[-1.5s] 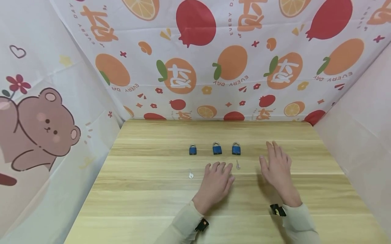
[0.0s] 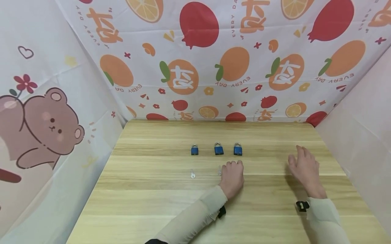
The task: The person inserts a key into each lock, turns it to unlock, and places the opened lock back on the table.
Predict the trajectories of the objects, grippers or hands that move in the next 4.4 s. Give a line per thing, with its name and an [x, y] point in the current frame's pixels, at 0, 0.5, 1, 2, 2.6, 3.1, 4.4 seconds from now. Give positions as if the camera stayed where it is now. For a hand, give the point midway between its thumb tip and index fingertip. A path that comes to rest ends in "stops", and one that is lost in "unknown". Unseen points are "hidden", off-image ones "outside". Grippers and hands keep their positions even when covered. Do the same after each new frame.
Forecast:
right hand: [286, 150] [282, 152] [277, 153] [276, 154] unknown

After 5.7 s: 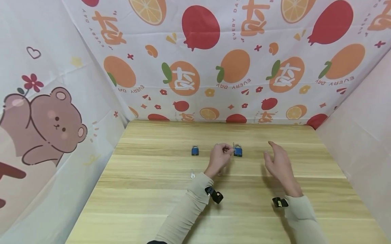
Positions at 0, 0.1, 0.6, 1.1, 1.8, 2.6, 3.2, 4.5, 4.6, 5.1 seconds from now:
small silver key: [233, 146] [234, 146] [235, 147] [235, 147] [236, 146] [238, 145] [238, 145] [245, 145] [247, 143] [253, 145]
left hand: [223, 151] [223, 151] [224, 149] [224, 148] [224, 147] [227, 146] [227, 146] [231, 146] stops
right hand: [258, 147] [257, 146] [252, 145] [249, 143] [239, 144] [231, 144] [229, 146] [235, 147] [237, 146] [243, 147]

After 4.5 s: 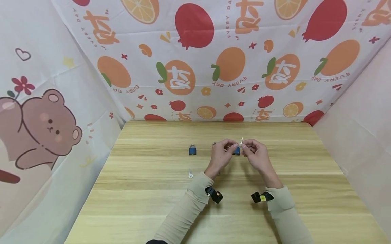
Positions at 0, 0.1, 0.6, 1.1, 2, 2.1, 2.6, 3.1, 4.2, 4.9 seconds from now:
small silver key: [241, 143] [244, 142] [249, 143] [251, 144] [252, 147] [251, 147] [251, 148] [252, 148] stops
right hand: [232, 146] [234, 145] [240, 145] [242, 146] [242, 150] [242, 150] [243, 151] stops

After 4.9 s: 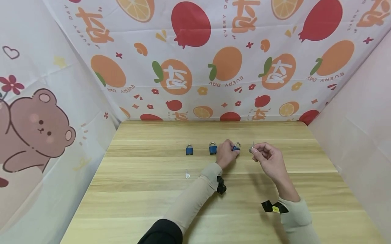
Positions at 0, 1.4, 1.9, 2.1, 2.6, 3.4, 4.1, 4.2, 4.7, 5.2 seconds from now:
blue padlock: [236, 148] [235, 137] [235, 135] [235, 134] [235, 133] [237, 134] stops
small silver key: [252, 148] [252, 147] [251, 148] [249, 148] [246, 149] [241, 149] [238, 147] stops
left hand: [227, 149] [225, 135] [225, 132] stops
right hand: [243, 150] [244, 150] [242, 151] [240, 151] [237, 151] [232, 150] [229, 149] [229, 149] [230, 148] [230, 146]

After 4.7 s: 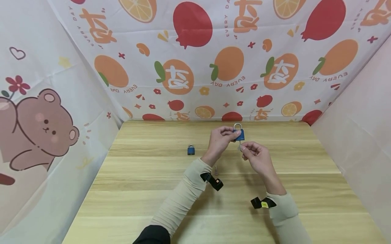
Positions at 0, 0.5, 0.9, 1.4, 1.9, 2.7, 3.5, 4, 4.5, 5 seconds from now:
right hand: [231, 147] [231, 145] [233, 143] [233, 142] [234, 142] [231, 147] [232, 147] [230, 146] [233, 142] [234, 136]

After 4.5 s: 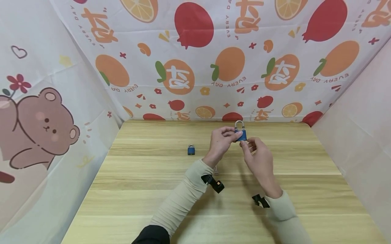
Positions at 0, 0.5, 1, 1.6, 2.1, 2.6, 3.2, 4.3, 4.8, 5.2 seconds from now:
blue padlock: [241, 134] [241, 136] [242, 137] [242, 138] [241, 139] [240, 140] [238, 142] [237, 144] stops
small silver key: [241, 144] [242, 146] [243, 147] [242, 149] [242, 149] [241, 150] [239, 152] stops

